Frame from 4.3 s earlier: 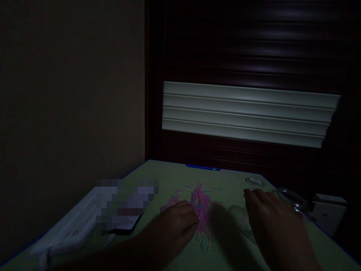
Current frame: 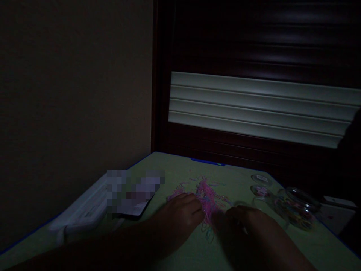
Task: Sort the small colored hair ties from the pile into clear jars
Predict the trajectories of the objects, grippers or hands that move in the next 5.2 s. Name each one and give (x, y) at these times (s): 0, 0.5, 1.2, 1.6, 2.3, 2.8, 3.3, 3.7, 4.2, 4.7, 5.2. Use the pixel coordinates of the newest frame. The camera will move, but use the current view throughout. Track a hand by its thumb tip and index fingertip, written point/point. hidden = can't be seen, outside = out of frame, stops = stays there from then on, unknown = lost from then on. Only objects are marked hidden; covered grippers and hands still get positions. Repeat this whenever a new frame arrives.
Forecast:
small pink hair tie: hidden hidden hidden hidden hidden (210, 214) (211, 215) (213, 218) (214, 219) (228, 203) hidden
left hand: (201, 218)/(201, 223) (197, 219)/(193, 224) (194, 221)/(192, 227) (197, 220)/(195, 226) (198, 218)/(201, 223) (210, 216)/(213, 218) (209, 218)/(212, 221) (210, 224)/(215, 227) stops
right hand: (231, 221)/(230, 230) (231, 220)/(230, 233) (230, 222)/(231, 237) (231, 223)/(230, 238) (230, 220)/(228, 234) (227, 218)/(231, 231) (222, 223)/(217, 230) (223, 226)/(218, 232) (225, 227)/(217, 232) (242, 213)/(228, 209) (277, 209)/(265, 203)

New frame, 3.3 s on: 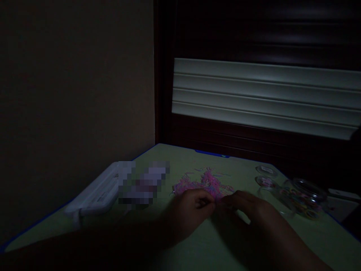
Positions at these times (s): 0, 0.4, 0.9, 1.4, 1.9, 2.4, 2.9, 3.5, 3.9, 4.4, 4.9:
small pink hair tie: (217, 202) (219, 205) (220, 206) (233, 191) hidden hidden hidden hidden hidden hidden hidden
left hand: (215, 205)/(218, 208) (216, 210)/(220, 214) (217, 210)/(222, 213) (217, 207)/(220, 212) (217, 209)/(219, 213) (217, 210)/(219, 213) (217, 210)/(219, 214) (217, 209)/(219, 212) (206, 201)/(209, 208) (202, 202)/(201, 209) (201, 201)/(200, 208)
right hand: (228, 210)/(223, 216) (229, 212)/(223, 218) (231, 214)/(223, 217) (247, 201)/(233, 197) (284, 197)/(271, 192) (287, 198)/(276, 198) unknown

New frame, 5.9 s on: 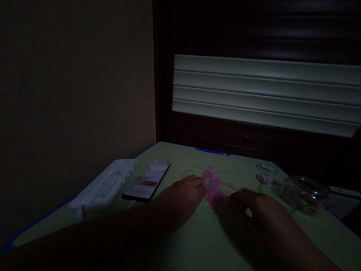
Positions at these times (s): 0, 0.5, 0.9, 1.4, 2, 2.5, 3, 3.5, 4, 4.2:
small pink hair tie: hidden hidden (216, 199) (217, 200) (219, 202) (219, 202) (236, 187) hidden hidden hidden
left hand: (204, 193)/(204, 201) (209, 195)/(211, 201) (217, 200)/(216, 201) (217, 204)/(216, 204) (218, 207)/(217, 206) stops
right hand: (233, 204)/(236, 218) (231, 202)/(236, 218) (232, 202)/(235, 214) (228, 208)/(224, 212) (234, 212)/(225, 216) (238, 215)/(226, 213) (256, 201)/(237, 194) (287, 195)/(272, 186) unknown

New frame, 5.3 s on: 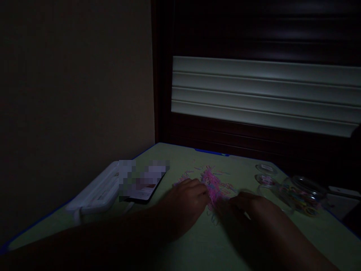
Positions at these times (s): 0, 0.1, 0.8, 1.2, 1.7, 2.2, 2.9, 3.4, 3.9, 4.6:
small pink hair tie: hidden hidden hidden hidden hidden hidden (216, 201) (215, 201) (217, 203) (233, 192)
left hand: (208, 202)/(208, 207) (205, 199)/(204, 204) (200, 203)/(201, 210) (197, 203)/(199, 208) (199, 203)/(200, 208) (200, 201)/(207, 201) (213, 205)/(216, 211) stops
right hand: (235, 207)/(235, 218) (235, 207)/(234, 219) (240, 210)/(233, 220) (235, 210)/(233, 222) (235, 210)/(232, 221) (231, 208)/(232, 222) (235, 207)/(231, 215) (228, 208)/(218, 209) (229, 210)/(220, 214) (251, 203)/(237, 204)

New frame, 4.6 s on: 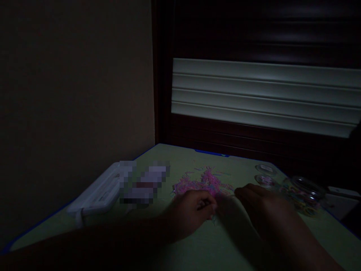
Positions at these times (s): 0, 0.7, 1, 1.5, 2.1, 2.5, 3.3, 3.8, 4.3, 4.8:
left hand: (216, 207)/(217, 211) (214, 207)/(215, 211) (214, 207)/(215, 211) (215, 207)/(216, 211) (200, 195)/(203, 199) (194, 196)/(198, 202) (192, 198)/(197, 202) (197, 198)/(200, 203) (201, 196)/(200, 203) (211, 201)/(214, 204)
right hand: (251, 204)/(237, 204) (291, 197)/(278, 196) unknown

